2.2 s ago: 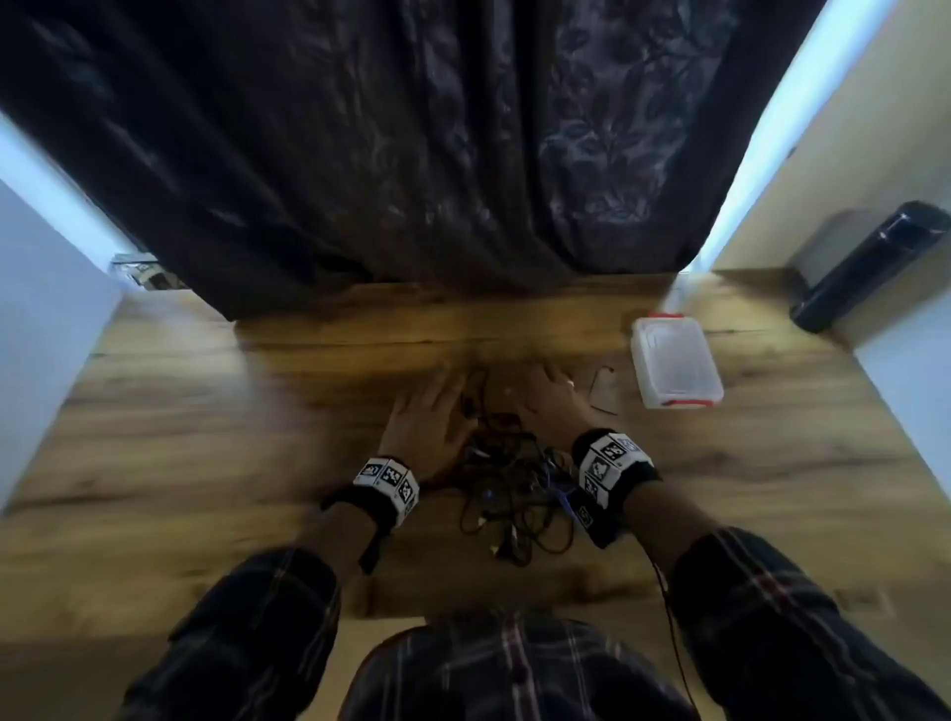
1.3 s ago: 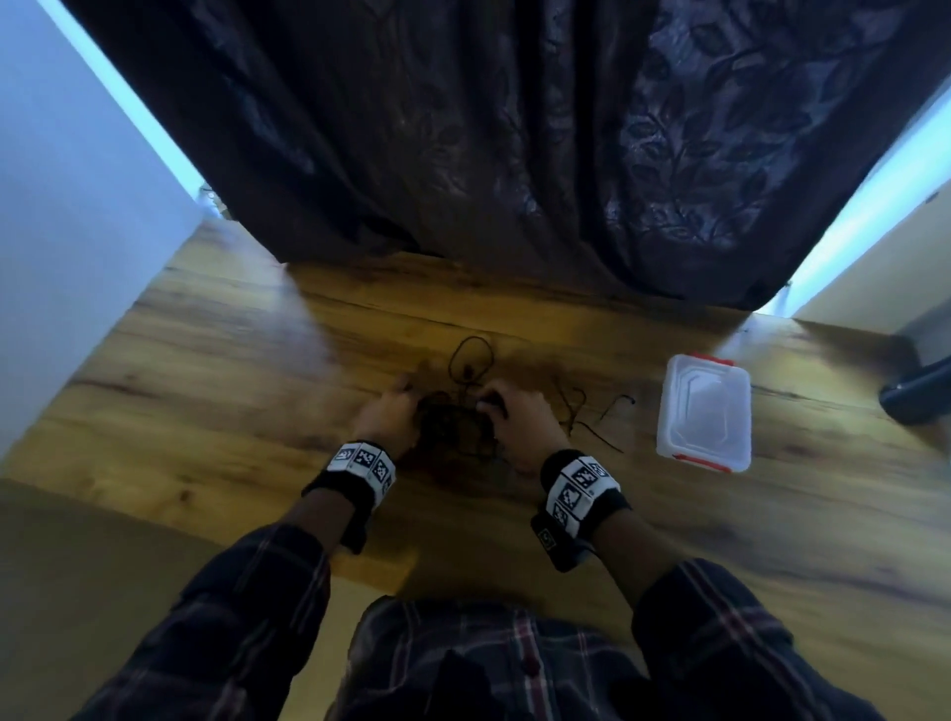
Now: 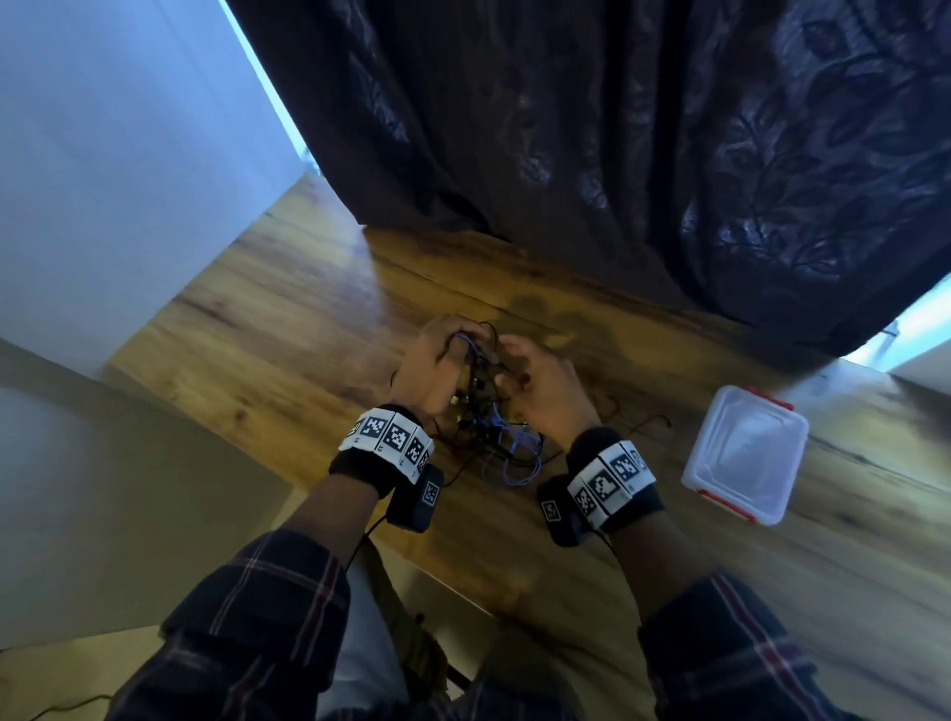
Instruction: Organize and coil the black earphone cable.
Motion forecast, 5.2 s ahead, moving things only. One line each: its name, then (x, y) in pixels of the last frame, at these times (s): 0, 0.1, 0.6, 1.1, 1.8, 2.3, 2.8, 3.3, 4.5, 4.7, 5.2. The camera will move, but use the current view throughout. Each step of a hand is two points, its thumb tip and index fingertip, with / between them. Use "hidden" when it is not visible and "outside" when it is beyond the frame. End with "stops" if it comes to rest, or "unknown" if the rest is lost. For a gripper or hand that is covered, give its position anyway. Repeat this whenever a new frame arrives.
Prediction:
black earphone cable: hidden hidden (482, 375) (469, 380) (519, 333) (510, 295) (693, 316) (509, 368) (470, 416) (459, 463) (483, 466)
blue earphone cable: (505, 439) (503, 440) (483, 461) (433, 531) (407, 602) stops
black earphone cable with yellow tips: (468, 409) (466, 410) (422, 448) (333, 553) (275, 699) stops
left hand: (462, 339)/(488, 337) (461, 341)/(488, 340) (453, 372)/(476, 364) (453, 382)/(458, 390) (434, 385)/(443, 359) (480, 328)/(507, 345) (449, 346)/(447, 356) (492, 352)/(501, 350) (466, 397)/(494, 389) (466, 448)/(492, 401) (463, 510)/(485, 531)
right hand: (498, 377)/(499, 335) (500, 381)/(499, 348) (485, 375)/(482, 363) (476, 383)/(473, 381) (493, 309)/(489, 298) (543, 249)/(525, 222) (738, 259)/(739, 225) (495, 381)/(504, 331) (483, 426)/(461, 431) (454, 492)/(452, 500) (489, 415)/(479, 417)

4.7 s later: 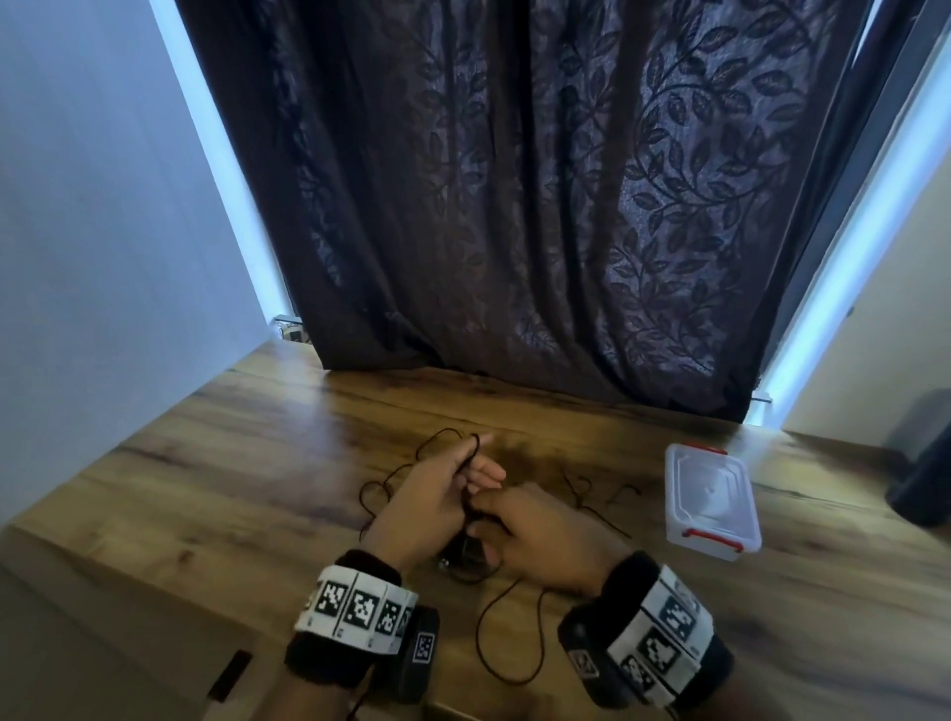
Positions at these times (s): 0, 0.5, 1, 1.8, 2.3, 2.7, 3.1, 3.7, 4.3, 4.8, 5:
black earphone cable: (471, 498) (497, 487) (480, 509) (459, 527) (439, 537) (452, 529) (446, 530) (433, 522) (420, 515) (428, 518) (397, 513)
left hand: (475, 485)/(493, 435) (488, 527)/(512, 548) (470, 526)/(491, 538) (451, 542)/(483, 511) (440, 534)/(461, 507) (453, 535)/(480, 505) (447, 535)/(478, 528) (439, 516)/(456, 493) (437, 531)/(448, 516) (432, 517)/(449, 480) (396, 505)/(389, 468)
right hand: (471, 524)/(469, 539) (493, 443)/(483, 452) (487, 481)/(488, 478) (482, 483)/(470, 483) (472, 590)/(465, 599) (477, 513)/(452, 517) (483, 541)/(471, 546) (458, 582)/(441, 597) (473, 520)/(451, 511) (453, 540)/(435, 543) (444, 597)/(429, 597)

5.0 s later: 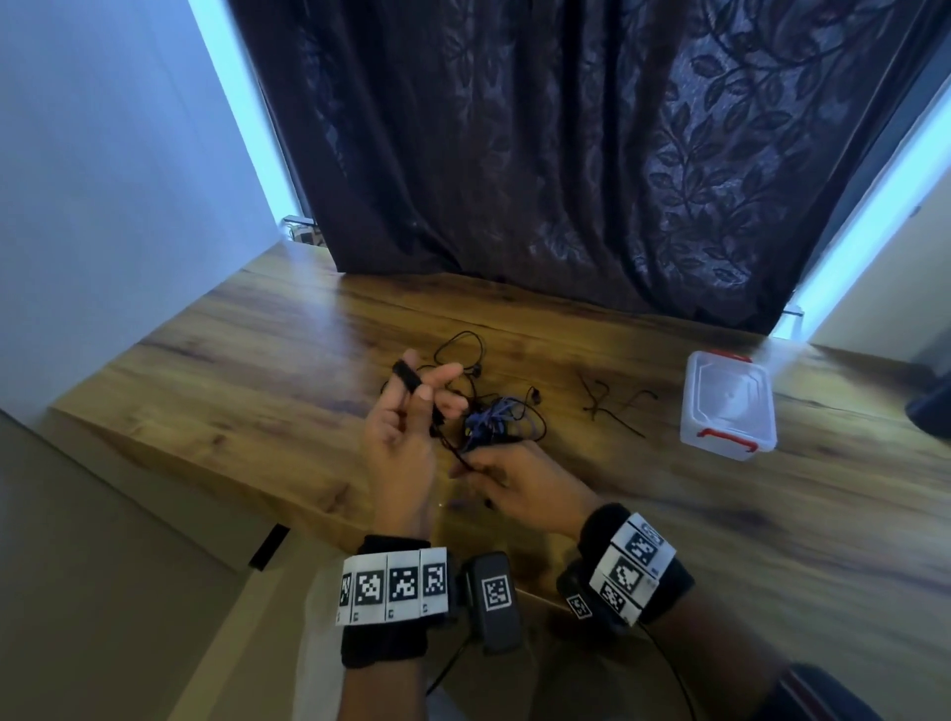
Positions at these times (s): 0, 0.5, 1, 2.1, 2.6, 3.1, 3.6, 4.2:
black earphone cable: (422, 398) (465, 405) (485, 411) (488, 409) (501, 426) (496, 422) (505, 428) (498, 421)
left hand: (423, 387)/(415, 353) (464, 408)/(487, 411) (478, 411)/(505, 424) (480, 398)/(500, 421) (483, 393)/(510, 411) (485, 399)/(504, 434) (504, 420)/(505, 428) (492, 412)/(496, 415)
right hand: (467, 477)/(452, 477) (490, 408)/(475, 411) (498, 393)/(485, 396) (494, 393)/(488, 390) (501, 393)/(497, 390) (512, 397)/(506, 396) (525, 415)/(519, 410) (650, 414)/(643, 423)

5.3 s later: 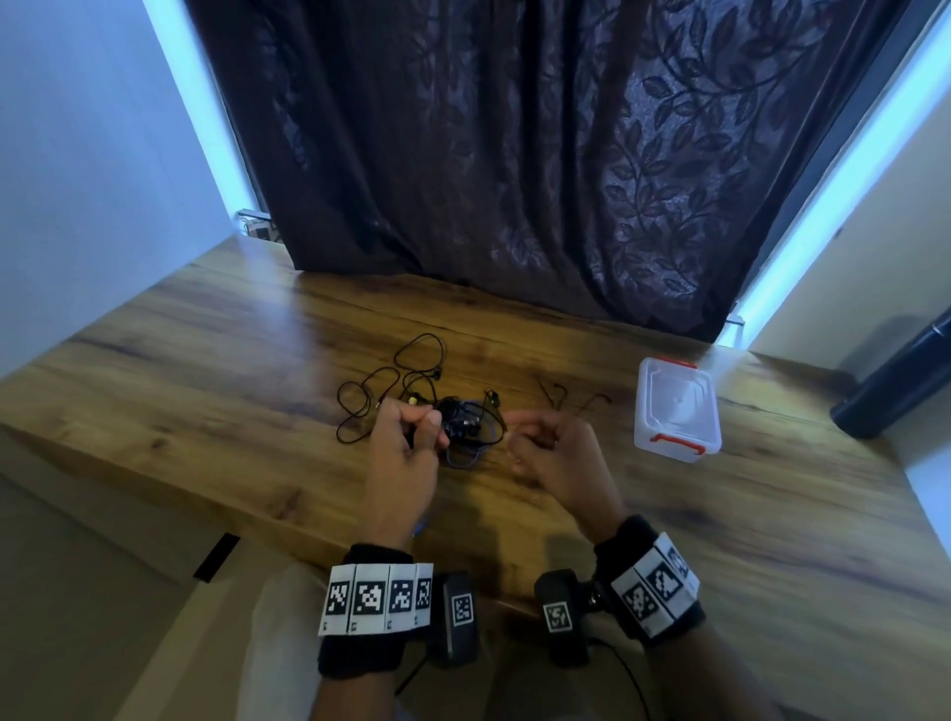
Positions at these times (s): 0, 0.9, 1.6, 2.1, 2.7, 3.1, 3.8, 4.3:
black earphone cable: (443, 422) (452, 415) (452, 417) (439, 428) (436, 424) (424, 425) (422, 427) (434, 437)
black twist tie: (508, 433) (463, 427) (458, 424) (450, 439) (454, 418) (444, 411) (440, 414) (447, 419)
left hand: (435, 414)/(433, 418) (445, 415)/(435, 419) (449, 422)/(436, 410) (432, 416)/(420, 416) (442, 416)/(432, 423) (441, 414)/(437, 415) (435, 416)/(431, 414) (451, 426)/(447, 424)
right hand: (509, 437)/(505, 419) (467, 441)/(444, 425) (471, 433)/(446, 419) (453, 459)/(451, 442) (460, 418)/(462, 405) (450, 414)/(460, 394) (451, 426)/(446, 409) (455, 423)/(450, 416)

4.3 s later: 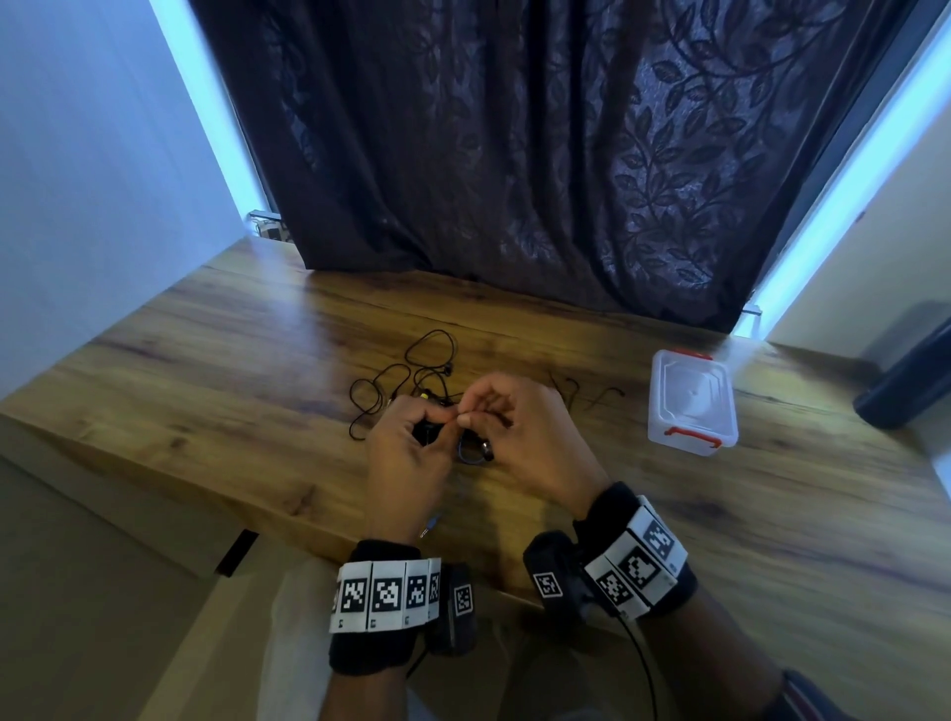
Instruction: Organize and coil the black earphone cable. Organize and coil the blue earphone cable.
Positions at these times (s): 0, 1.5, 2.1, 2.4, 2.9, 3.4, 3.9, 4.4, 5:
black earphone cable: (443, 433) (461, 440) (549, 432) (570, 456) (587, 453) stops
blue earphone cable: (471, 449) (471, 449) (471, 449) (460, 425) (452, 431) (452, 430) (446, 459) (452, 414) (418, 432)
black twist tie: (456, 415) (476, 428) hidden hidden hidden hidden hidden hidden hidden
left hand: (461, 421)/(457, 420) (485, 436)/(485, 437) (445, 459)/(429, 430) (456, 507)/(453, 502) (444, 453)/(460, 457) (443, 411)/(469, 423) (409, 418)/(428, 381) (444, 410)/(470, 406) (402, 401)/(394, 350)
right hand: (465, 418)/(460, 411) (484, 417)/(480, 414) (565, 418)/(563, 417) (581, 433)/(575, 429) (463, 450)/(436, 415) (455, 415)/(427, 389) (455, 452)/(438, 445) (457, 361)/(440, 361) (456, 459)/(430, 465)

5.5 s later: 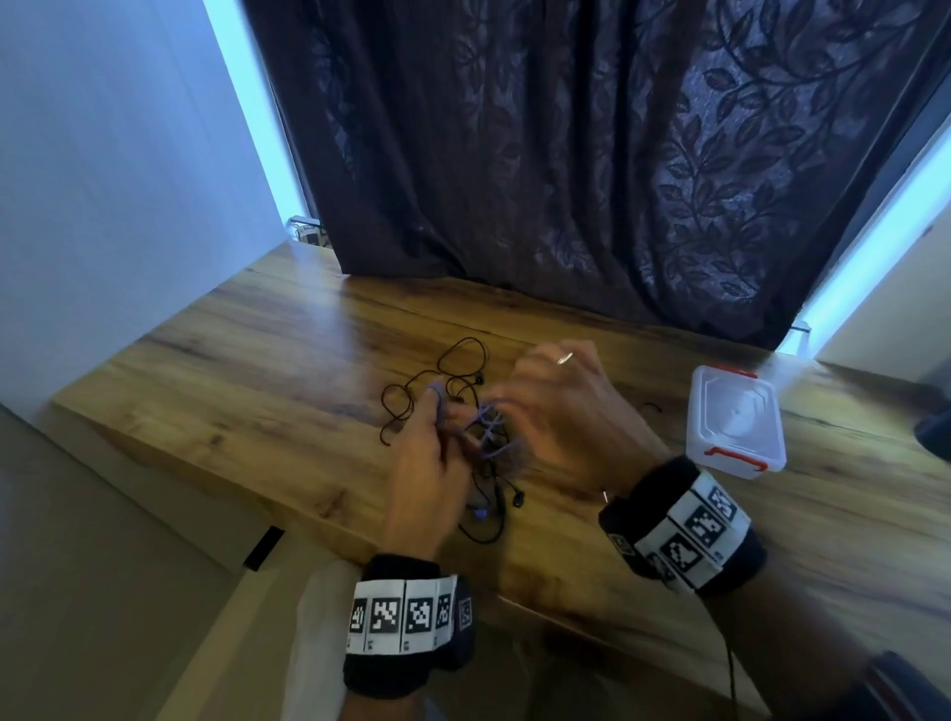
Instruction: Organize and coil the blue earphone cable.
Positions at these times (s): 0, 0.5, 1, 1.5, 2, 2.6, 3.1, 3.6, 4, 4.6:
blue earphone cable: (473, 421) (495, 413) (473, 402) (463, 402) (504, 408) (482, 403) (517, 406) (470, 387) (470, 394) (479, 389)
left hand: (453, 429)/(459, 386) (488, 417)/(518, 400) (474, 401)/(491, 373) (469, 412)/(469, 367) (492, 422)/(520, 407) (485, 414)/(495, 368) (498, 423)/(529, 397) (471, 400)/(477, 354) (477, 402)/(481, 364) (471, 400)/(494, 360)
right hand: (506, 411)/(485, 402) (524, 375)/(497, 368) (495, 433)/(478, 431) (480, 469)/(465, 468) (516, 384)/(512, 380) (491, 480)/(479, 503) (531, 366)/(517, 362) (492, 470)/(484, 493) (509, 463)/(493, 468) (499, 397)/(472, 401)

